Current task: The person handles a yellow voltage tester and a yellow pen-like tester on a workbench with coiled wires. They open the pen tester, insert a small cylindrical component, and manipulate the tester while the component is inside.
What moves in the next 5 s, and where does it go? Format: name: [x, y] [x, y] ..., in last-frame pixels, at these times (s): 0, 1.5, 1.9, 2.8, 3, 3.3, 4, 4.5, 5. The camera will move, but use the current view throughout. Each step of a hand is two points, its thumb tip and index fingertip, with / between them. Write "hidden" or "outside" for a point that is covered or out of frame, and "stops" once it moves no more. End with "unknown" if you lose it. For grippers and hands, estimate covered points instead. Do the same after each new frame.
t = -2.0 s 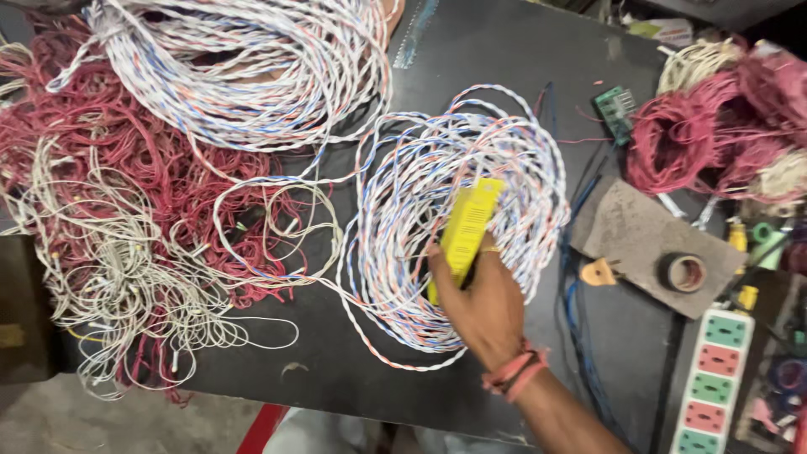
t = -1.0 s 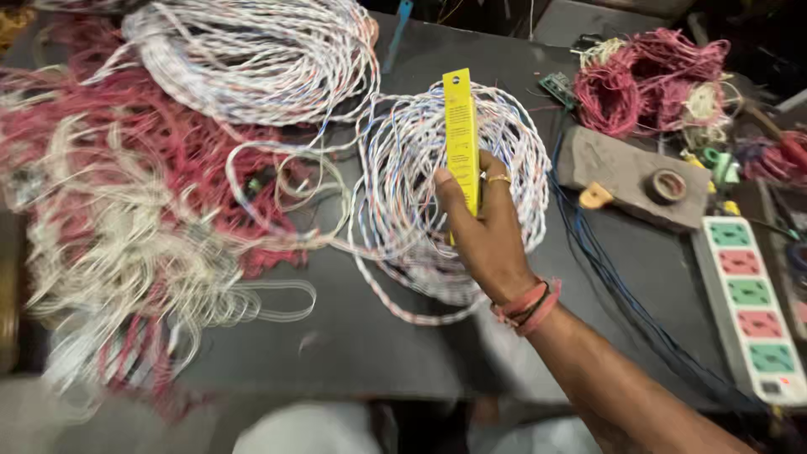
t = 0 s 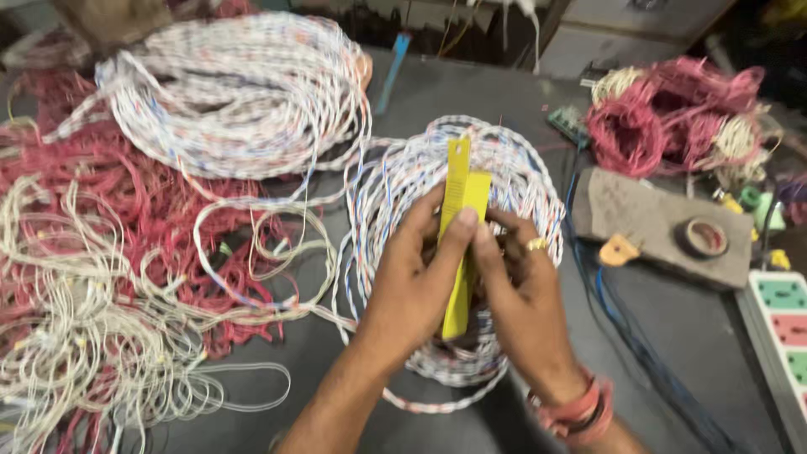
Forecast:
yellow voltage tester box: [464, 237] [418, 247] [414, 242] [399, 202] [437, 220] [450, 215] [453, 207] [455, 208] [435, 212]
left hand: [467, 217]/[465, 184] [418, 234]/[402, 251] [414, 230]/[403, 237] [387, 184]/[371, 151] [401, 186]/[389, 149] [287, 118]/[253, 84] [220, 80]/[190, 67] [226, 105]/[201, 102] [384, 174]/[348, 157]
right hand: [483, 240]/[480, 216] [492, 266]/[529, 273] [515, 250]/[500, 257] [493, 245]/[486, 242] [506, 247]/[503, 213] [497, 234]/[498, 213] [497, 230]/[497, 210] [499, 232]/[498, 212] [497, 244]/[488, 206]

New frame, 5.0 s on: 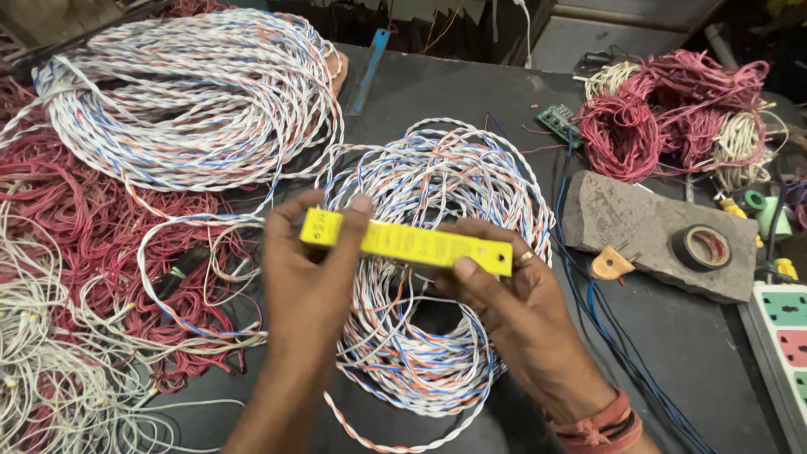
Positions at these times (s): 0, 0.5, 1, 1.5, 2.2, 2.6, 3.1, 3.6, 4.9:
yellow voltage tester box: [406, 242] [381, 235] [414, 211] [413, 205] [357, 220] [369, 227] [355, 220] [360, 216] [363, 235]
left hand: [352, 207]/[317, 196] [319, 185]/[284, 170] [446, 199]/[369, 118] [432, 190]/[419, 132] [340, 198]/[356, 179] [352, 204]/[371, 187] [347, 200]/[360, 179] [349, 199]/[361, 177] [337, 196]/[377, 201]
right hand: [469, 268]/[458, 233] [480, 270]/[476, 252] [477, 259]/[437, 278] [474, 256]/[447, 264] [454, 274]/[445, 259] [459, 273]/[455, 262] [448, 278]/[442, 264] [453, 275]/[445, 254] [433, 299]/[447, 250]

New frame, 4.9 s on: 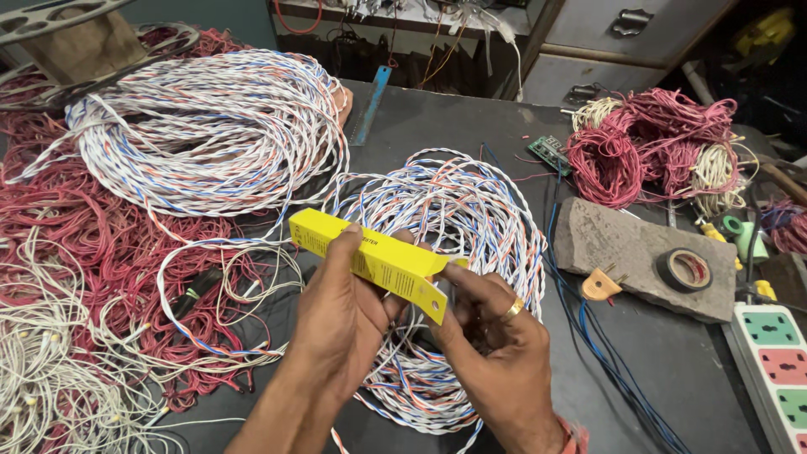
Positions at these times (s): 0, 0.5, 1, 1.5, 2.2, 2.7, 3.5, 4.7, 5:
yellow voltage tester box: [369, 260] [454, 216] [349, 242] [335, 233] [349, 255] [361, 255] [241, 235] [308, 221] [419, 219]
yellow and black pen tester: hidden hidden hidden hidden hidden hidden [445, 248] [501, 314] [487, 344]
left hand: [347, 224]/[382, 228] [465, 271]/[433, 229] [335, 229]/[372, 213] [347, 235]/[384, 218] [326, 235]/[365, 233] [332, 231]/[381, 229] [204, 213]/[250, 194] [301, 217]/[325, 183] [425, 244]/[431, 194]
right hand: [434, 321]/[447, 274] [472, 275]/[452, 254] [461, 292]/[445, 279] [463, 285]/[445, 277] [437, 309]/[432, 273] [437, 312]/[444, 290] [501, 282]/[500, 255] [534, 250]/[499, 259] [492, 270]/[450, 280]

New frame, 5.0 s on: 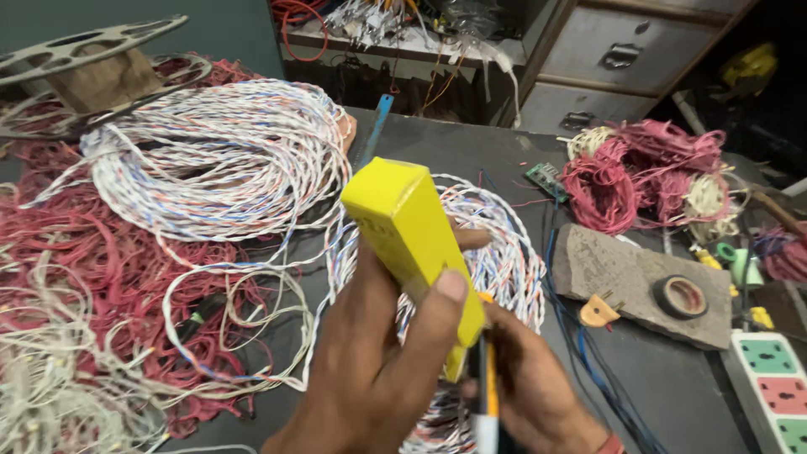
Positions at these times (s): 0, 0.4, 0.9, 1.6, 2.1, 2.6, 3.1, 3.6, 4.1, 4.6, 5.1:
yellow voltage tester box: [419, 252] [269, 215] [260, 296] [268, 320] stops
yellow and black pen tester: [485, 372] [486, 370] [491, 369] [499, 355] [451, 304] [409, 297] [429, 290] [440, 299] [449, 307] [466, 322] [483, 323]
small blue battery pack: hidden [449, 318] [454, 316] [416, 320] [388, 323] [355, 310] [368, 315] [356, 324] hidden hidden hidden
left hand: [424, 278]/[431, 228] [273, 222]/[292, 207] [367, 262]/[336, 232] [426, 310]/[433, 307] [445, 318]/[431, 323] [392, 272]/[397, 278] [422, 292]/[416, 281] [419, 330]/[422, 302] [439, 324]/[431, 302] [468, 328]/[452, 327] [487, 342]/[474, 328]
right hand: [490, 298]/[449, 308] [475, 310]/[443, 321] [472, 311]/[443, 303] [527, 286]/[484, 270] [520, 283]/[514, 265] [451, 327]/[425, 310] [484, 308]/[473, 283] [491, 305]/[499, 266] [495, 300]/[495, 265] [510, 291]/[498, 271] [512, 287]/[489, 268]

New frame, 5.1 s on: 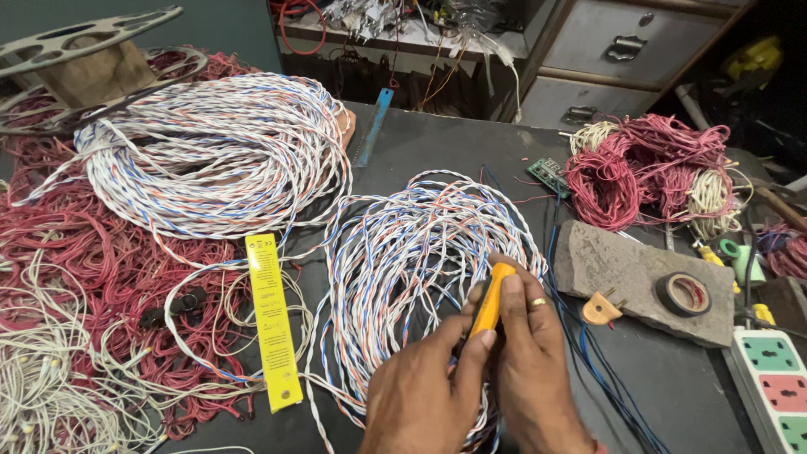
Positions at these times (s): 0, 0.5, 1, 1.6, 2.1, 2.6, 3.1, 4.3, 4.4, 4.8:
yellow and black pen tester: [484, 319] [490, 322] [502, 323] [494, 330] [495, 316] [493, 322] [488, 324] [502, 326] [502, 327] [482, 323]
left hand: [489, 338]/[475, 324] [498, 341]/[478, 328] [416, 322]/[421, 310] [454, 323]/[437, 294] [491, 344]/[487, 312] [502, 349]/[489, 313] [506, 355]/[477, 315] [493, 342]/[493, 316] [491, 341]/[494, 315] [483, 334]/[493, 312]
right hand: [514, 282]/[491, 263] [532, 280]/[497, 264] [553, 271]/[512, 259] [539, 275]/[510, 261] [525, 281]/[496, 253] [541, 278]/[495, 258] [539, 281]/[489, 276] [538, 273]/[499, 281] [539, 276]/[500, 285] [516, 289]/[473, 270]

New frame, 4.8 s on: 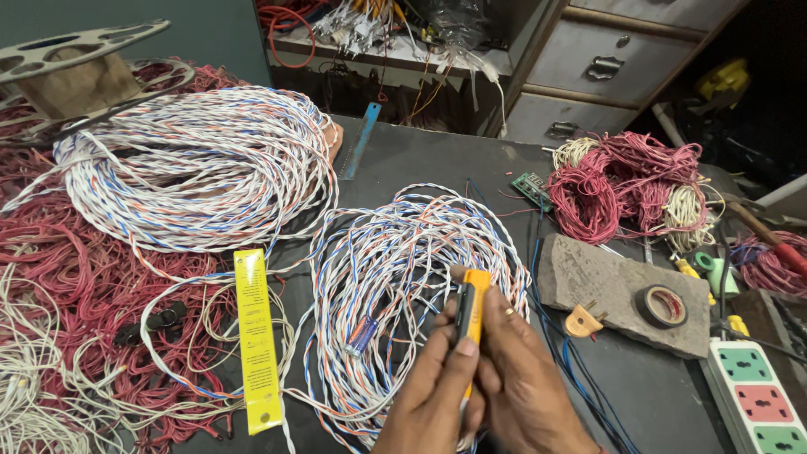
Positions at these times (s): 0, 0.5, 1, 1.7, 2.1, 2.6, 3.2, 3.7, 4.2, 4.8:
yellow and black pen tester: [469, 335] [467, 327] [476, 317] [405, 283] [393, 284] [456, 324] [459, 346] [472, 328] [474, 334] [460, 327]
left hand: [470, 347]/[480, 324] [458, 331]/[457, 296] [461, 324]/[466, 311] [364, 273]/[388, 269] [363, 281]/[363, 261] [437, 350]/[462, 329] [460, 355]/[482, 357] [469, 343]/[467, 307] [484, 350]/[464, 315] [467, 338]/[461, 311]
right hand: [502, 302]/[460, 283] [485, 308]/[472, 274] [489, 302]/[480, 287] [478, 309]/[436, 293] [458, 324]/[430, 297] [507, 293]/[478, 270] [490, 291]/[475, 272] [501, 298]/[474, 288] [517, 293]/[467, 272] [508, 300]/[472, 283]

